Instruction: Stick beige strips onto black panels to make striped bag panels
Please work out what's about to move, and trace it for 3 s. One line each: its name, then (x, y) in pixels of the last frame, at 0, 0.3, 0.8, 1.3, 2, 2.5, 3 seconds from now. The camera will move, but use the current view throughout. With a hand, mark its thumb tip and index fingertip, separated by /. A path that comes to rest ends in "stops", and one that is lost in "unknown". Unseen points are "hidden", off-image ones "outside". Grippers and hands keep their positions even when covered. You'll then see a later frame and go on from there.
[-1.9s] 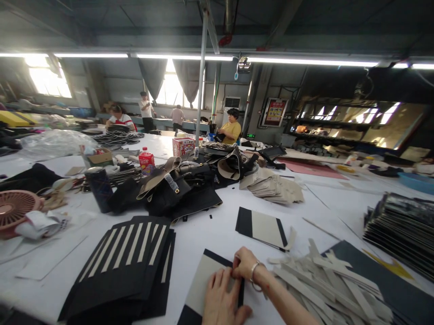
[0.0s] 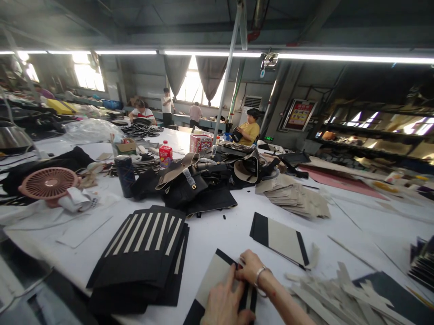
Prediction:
black panel with beige strips: (220, 292) (217, 295) (219, 294) (222, 293) (221, 290) (222, 300) (220, 290)
bunch of beige strips: (241, 265) (236, 279) (243, 290) (253, 306) (231, 256) (235, 268) (226, 293)
right hand: (240, 274)/(241, 271) (237, 293)/(232, 292) unknown

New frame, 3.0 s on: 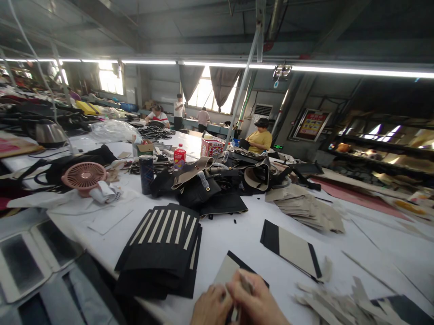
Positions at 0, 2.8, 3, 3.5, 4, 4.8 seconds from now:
black panel with beige strips: (233, 290) (245, 287) (245, 291) (242, 295) (242, 305) (249, 303)
bunch of beige strips: (245, 287) (269, 290) (269, 293) (239, 281) (236, 281) (331, 304)
left hand: (232, 316)/(236, 294) (237, 266)/(238, 257) (239, 265)/(236, 257) (227, 275)/(233, 268) (232, 289)/(228, 282) (246, 322)/(229, 277)
right hand: (227, 288)/(238, 299) (252, 294)/(235, 270) (253, 294)/(236, 272) (253, 295)/(234, 268) (233, 297)/(234, 277) (332, 319)/(320, 280)

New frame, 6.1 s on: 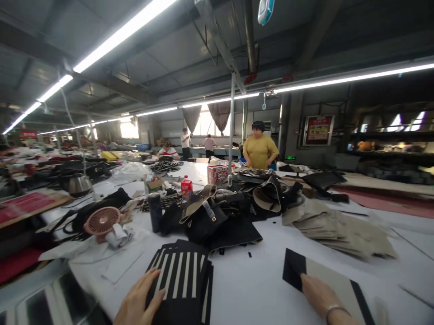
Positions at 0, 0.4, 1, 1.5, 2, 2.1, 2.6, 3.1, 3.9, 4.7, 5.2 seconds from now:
black panel with beige strips: (178, 284) (168, 286) stops
black panel with beige strips: (325, 289) (315, 324) outside outside outside outside outside outside outside stops

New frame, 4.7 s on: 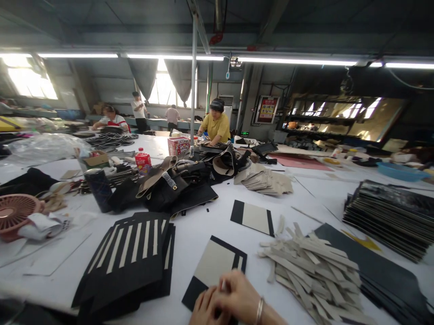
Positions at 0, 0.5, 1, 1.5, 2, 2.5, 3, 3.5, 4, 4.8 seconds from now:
black panel with beige strips: (215, 272) (214, 272) (215, 268) (215, 275) (216, 270) (217, 265) (217, 265) (219, 273) (218, 269) (222, 257)
bunch of beige strips: (224, 287) (256, 264) (231, 242) (235, 250) (229, 265) (227, 237) (224, 237) (226, 240) (219, 263) (213, 235)
right hand: (220, 296)/(225, 296) (238, 242)/(241, 245) (231, 255)/(230, 251) (231, 258)/(231, 253) (215, 267)/(221, 270) (225, 247)/(226, 243) (224, 252)/(223, 248) (223, 249)/(223, 246) (206, 257)/(207, 263) (216, 251)/(215, 244)

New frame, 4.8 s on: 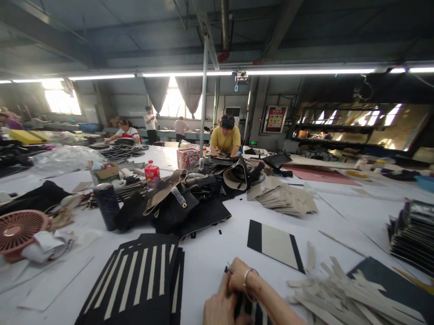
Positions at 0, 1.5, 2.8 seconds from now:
black panel with beige strips: (243, 303) (247, 315) outside
bunch of beige strips: (229, 269) (239, 303) (234, 293)
left hand: outside/(241, 286) outside (224, 299)/(222, 290)
right hand: (234, 292)/(232, 282) (245, 309)/(227, 288) (241, 303)/(225, 292)

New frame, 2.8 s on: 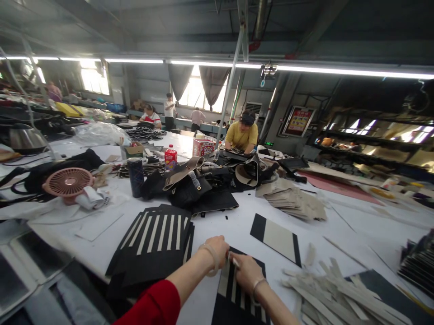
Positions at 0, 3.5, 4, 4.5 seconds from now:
black panel with beige strips: (241, 292) hidden (167, 218) (151, 238)
black panel with beige strips: (276, 238) (278, 236) (261, 237) (228, 294)
right hand: (240, 271)/(227, 260) (266, 242)/(268, 230) (258, 249)/(252, 245) outside/(249, 324)

